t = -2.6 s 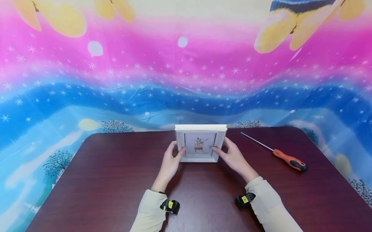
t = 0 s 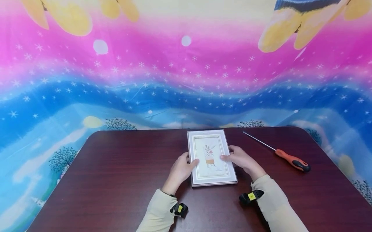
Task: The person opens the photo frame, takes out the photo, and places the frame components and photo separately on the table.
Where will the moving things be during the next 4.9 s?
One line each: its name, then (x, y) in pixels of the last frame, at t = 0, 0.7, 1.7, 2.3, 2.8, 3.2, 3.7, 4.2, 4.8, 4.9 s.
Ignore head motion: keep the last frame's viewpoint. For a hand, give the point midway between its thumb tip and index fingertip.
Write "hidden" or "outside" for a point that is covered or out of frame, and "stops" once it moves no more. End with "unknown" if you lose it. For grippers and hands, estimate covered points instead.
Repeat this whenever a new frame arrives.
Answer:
white picture frame: (211, 157) (211, 159) (209, 159) (201, 159) (190, 159) (171, 157) (139, 157) (124, 159) (118, 157) (118, 156)
left hand: (196, 156) (198, 158) (191, 157) (187, 161) (175, 158) (154, 154) (120, 154) (104, 161) (100, 161) (100, 161)
right hand: (226, 154) (226, 156) (223, 155) (216, 155) (217, 151) (229, 149) (232, 149) unknown

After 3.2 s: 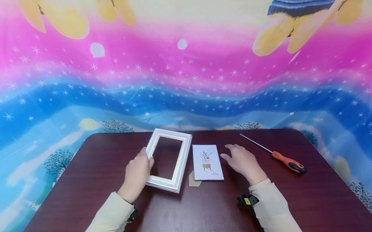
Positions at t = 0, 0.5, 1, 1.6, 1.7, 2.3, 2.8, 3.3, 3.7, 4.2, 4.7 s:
white picture frame: (167, 159) (135, 159) (120, 161) (115, 159) stops
left hand: (150, 156) (116, 156) (101, 163) (96, 163) (96, 163) (97, 163) (98, 166) (99, 163) (115, 152) (141, 151) (163, 157)

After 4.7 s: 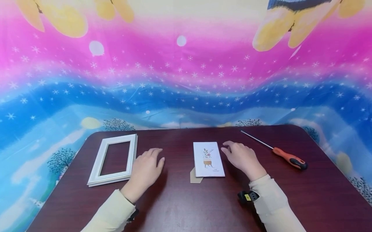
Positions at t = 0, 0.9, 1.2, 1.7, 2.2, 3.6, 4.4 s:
clear cover sheet: hidden hidden hidden hidden (208, 159) (208, 159) (216, 157)
left hand: (164, 155) (183, 163) (185, 162) (182, 159) (178, 160) stops
right hand: (225, 148) (221, 148) (219, 149) (213, 154) (210, 157) (207, 172) (213, 165)

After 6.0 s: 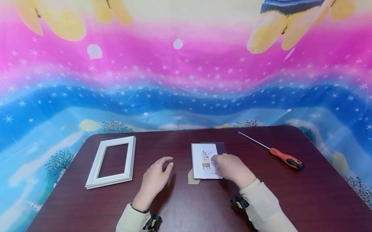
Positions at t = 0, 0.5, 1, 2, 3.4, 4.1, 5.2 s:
potted plant photo: (206, 160) (206, 160) (205, 159) (207, 159) (197, 165) (203, 155) (205, 149)
clear cover sheet: (215, 159) (215, 159) (215, 159) (215, 159) (216, 148) (216, 145) (215, 144)
right hand: (216, 166) (211, 166) (201, 170) (200, 175) (204, 161) (217, 149) (214, 151)

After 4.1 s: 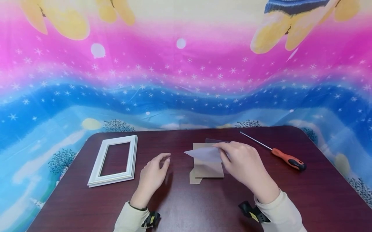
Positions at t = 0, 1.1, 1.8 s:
right hand: (219, 149) (216, 151) (209, 163)

